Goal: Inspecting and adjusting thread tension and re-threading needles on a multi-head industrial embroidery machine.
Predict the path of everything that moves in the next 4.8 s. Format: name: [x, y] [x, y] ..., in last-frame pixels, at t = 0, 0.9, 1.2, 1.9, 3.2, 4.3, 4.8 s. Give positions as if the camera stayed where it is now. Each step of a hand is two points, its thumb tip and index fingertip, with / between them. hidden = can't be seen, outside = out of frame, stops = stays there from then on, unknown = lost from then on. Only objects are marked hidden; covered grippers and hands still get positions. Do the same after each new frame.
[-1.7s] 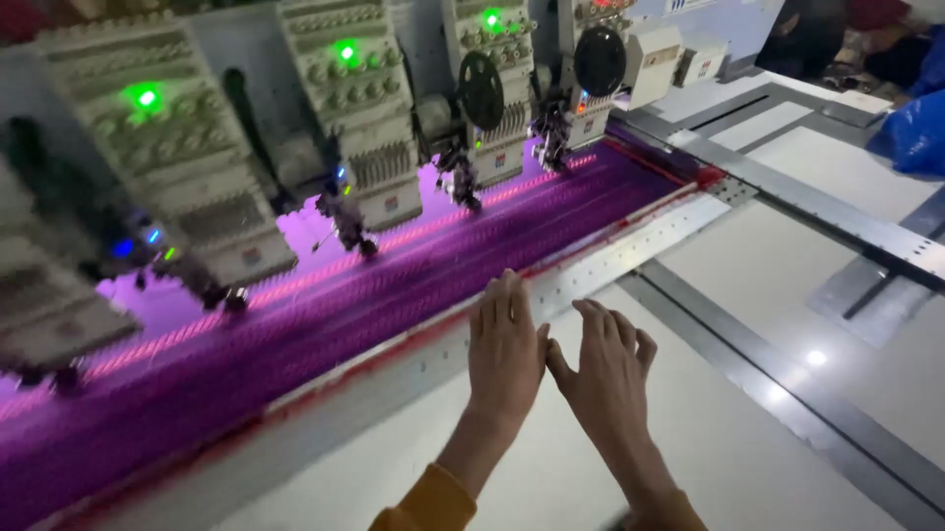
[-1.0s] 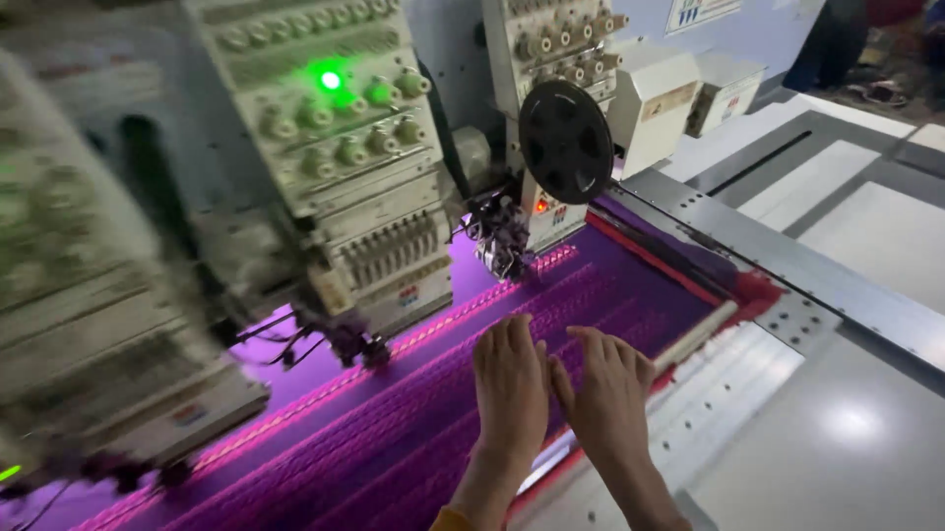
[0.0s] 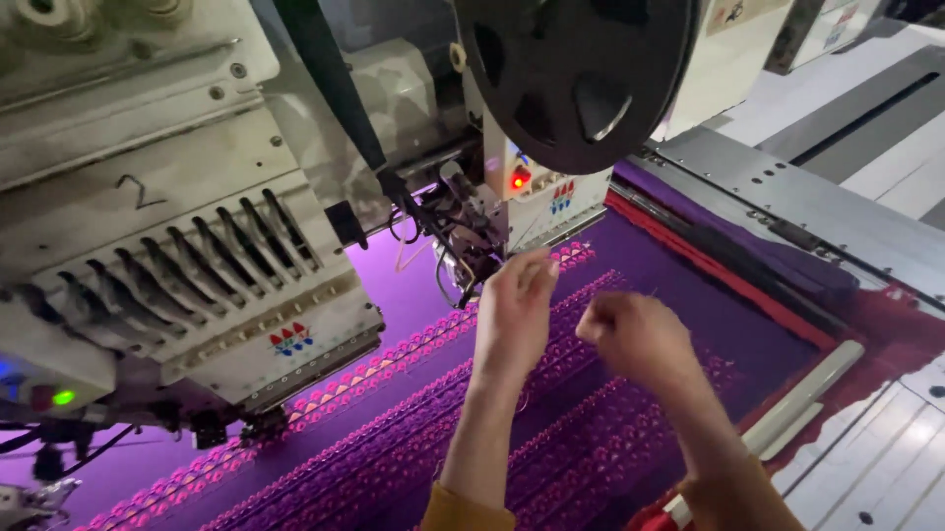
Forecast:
thin pink embroidery thread strand: [569, 292] [537, 263] [522, 254] [522, 248] [520, 253] [524, 248] [528, 245]
left hand: [554, 267]/[550, 252] [537, 266]/[542, 272] [514, 269]/[529, 286] [527, 265]/[530, 265] [522, 272]/[522, 279] [513, 252]/[547, 271] [531, 262]/[539, 263]
right hand: [592, 322]/[585, 326] [574, 263]/[553, 254] [542, 246]/[534, 241] [537, 235]/[535, 232] [537, 248]/[530, 240] [543, 235]/[541, 229] [546, 240]/[542, 235]

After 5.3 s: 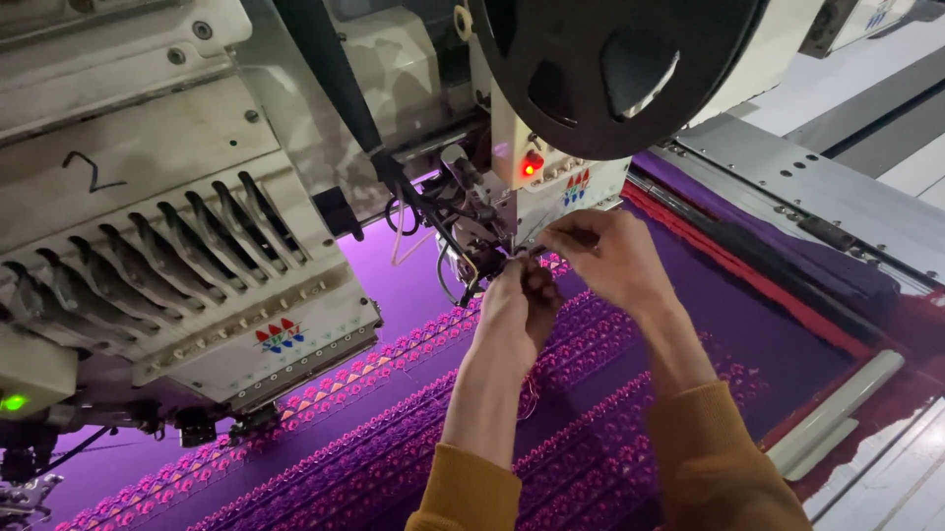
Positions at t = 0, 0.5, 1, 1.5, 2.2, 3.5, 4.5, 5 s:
thin pink embroidery thread strand: [529, 245] [526, 245] [529, 245] [521, 251] [521, 286] [522, 276] stops
left hand: [526, 264]/[528, 273] [517, 270]/[522, 272] [526, 260]/[530, 260] [527, 259]/[528, 259] [522, 295]/[519, 305] [512, 287]/[516, 275] [518, 288]/[520, 269] [518, 285]/[519, 267]
right hand: [548, 238]/[544, 232] [547, 226]/[549, 220] [541, 226]/[545, 224] [536, 241]/[536, 241] [541, 308]/[524, 279] [526, 273]/[531, 272] stops

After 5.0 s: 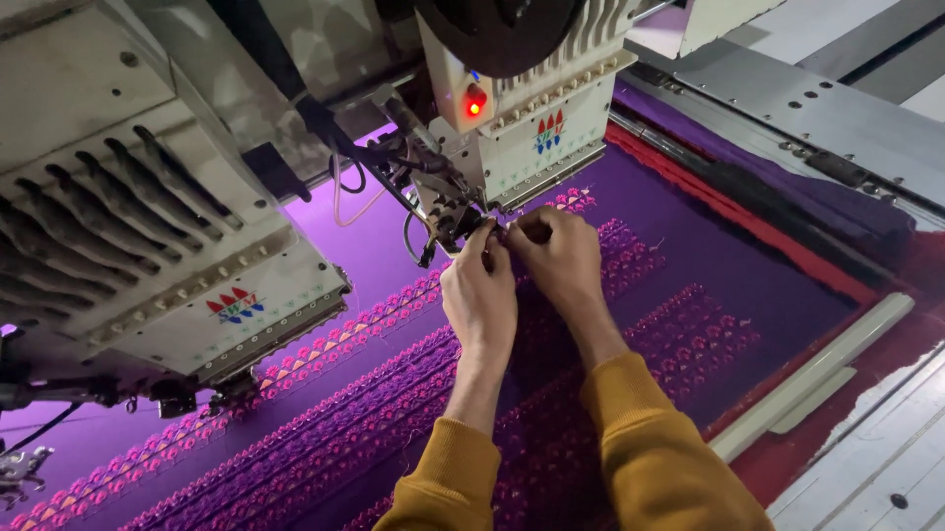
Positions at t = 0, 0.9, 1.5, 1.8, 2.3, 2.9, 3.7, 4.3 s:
left hand: [495, 241]/[498, 222] [498, 245]/[498, 222] [498, 243]/[496, 220] [497, 245]/[496, 220] [497, 245]/[496, 220] [498, 246]/[496, 219] [497, 249]/[496, 221] [510, 253]/[497, 232]

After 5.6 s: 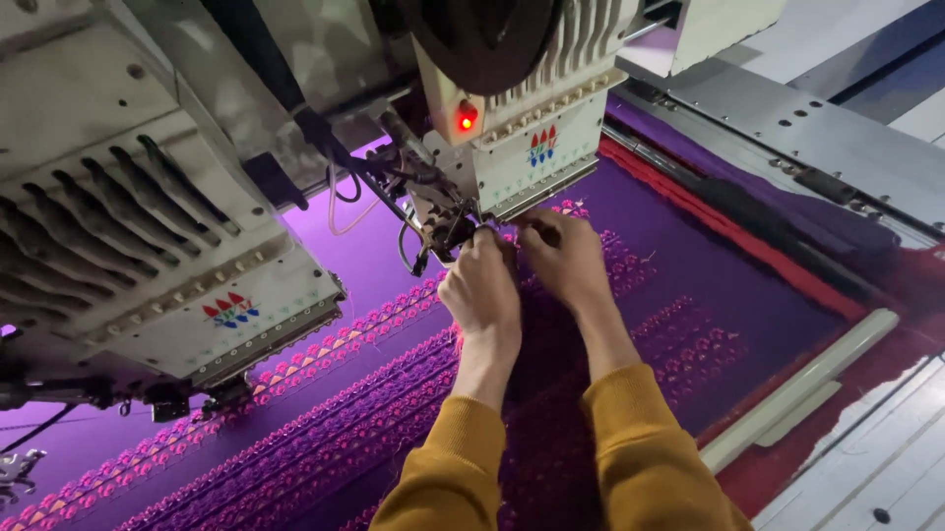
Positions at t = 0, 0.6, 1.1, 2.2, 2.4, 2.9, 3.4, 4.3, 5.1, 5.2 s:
thin pink embroidery thread strand: [505, 229] [502, 241] [491, 247] [511, 264] [548, 249] [499, 224] [512, 248] [546, 268] [542, 252] [547, 255]
left hand: [489, 254]/[495, 252] [500, 302]/[502, 289] [512, 323]/[512, 321] [553, 316]/[550, 329] [550, 318]/[550, 320] [515, 307]/[519, 311] [502, 307]/[503, 306] [526, 275]/[531, 283] [532, 286]/[543, 275] [533, 284]/[542, 274]
right hand: [518, 234]/[513, 221] [518, 244]/[499, 240] [506, 251]/[492, 244] [512, 258]/[531, 272] [565, 215]/[558, 225] [504, 205]/[526, 227] [538, 216]/[540, 212] [582, 283]/[570, 288] [549, 237]/[547, 233] [572, 257]/[560, 255]

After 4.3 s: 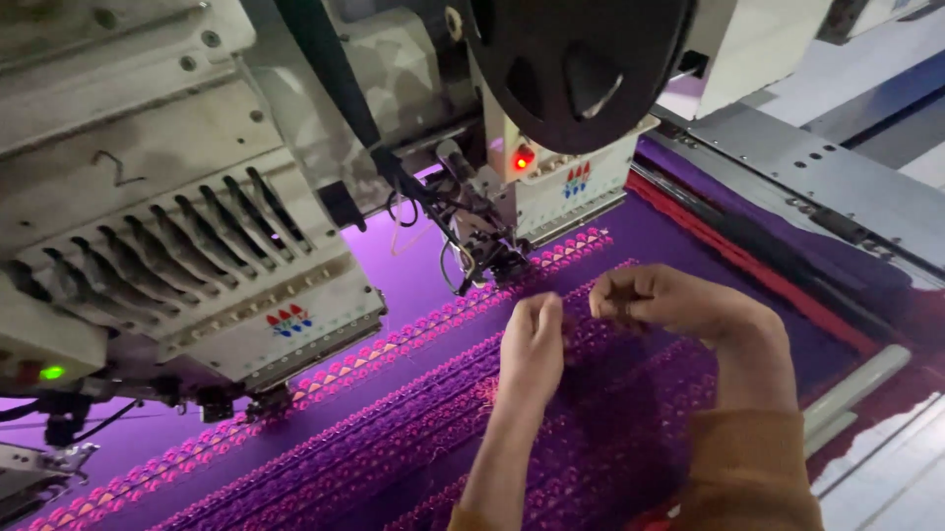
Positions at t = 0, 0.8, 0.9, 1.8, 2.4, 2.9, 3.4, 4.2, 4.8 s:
tangled clump of pink thread: [489, 391] [489, 391] [489, 391] [489, 391] [489, 391] [489, 391] [521, 416] hidden hidden
thin pink embroidery thread strand: [579, 295] [573, 279] [578, 283] [574, 294] [554, 249] [560, 250] hidden hidden hidden
left hand: [560, 301]/[562, 308] [565, 311]/[574, 301] [566, 310]/[573, 301] [590, 349]/[614, 347] [569, 312]/[588, 291] [584, 312]/[601, 294] [515, 409]/[526, 416] unknown
right hand: [614, 311]/[602, 315] [578, 265]/[575, 260] [601, 286]/[589, 282] [558, 262]/[566, 273] [552, 227]/[553, 240] [561, 231]/[544, 228] [580, 399]/[541, 351] unknown

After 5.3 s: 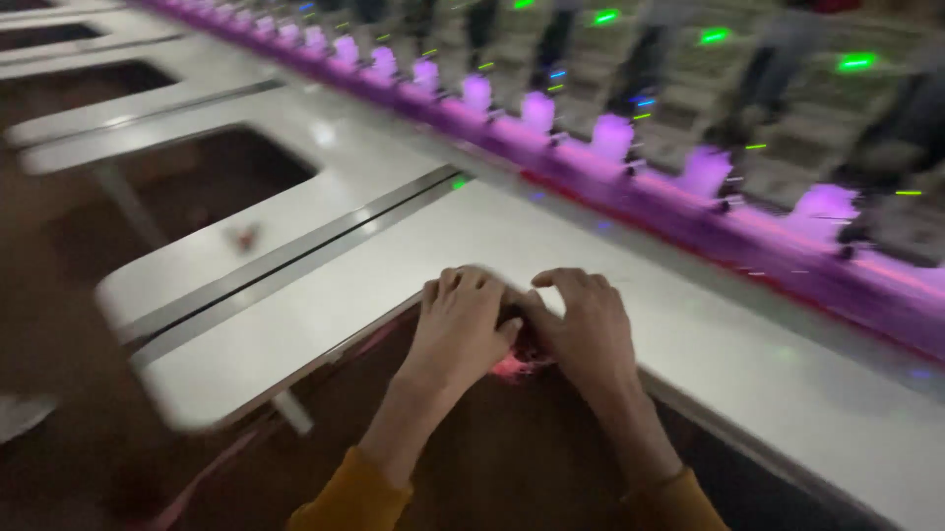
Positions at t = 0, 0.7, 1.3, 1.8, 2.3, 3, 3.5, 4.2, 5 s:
left hand: [522, 327]/[505, 311] outside [1, 410]/outside [109, 426]/[78, 415] [151, 408]/[126, 387] [49, 357]/outside [124, 357]/[35, 289] outside outside
right hand: [529, 291]/[536, 284] outside [21, 411]/[16, 389] [112, 432]/[105, 418] [154, 405]/[154, 380] [51, 372]/[62, 345] [125, 380]/[143, 334] outside outside

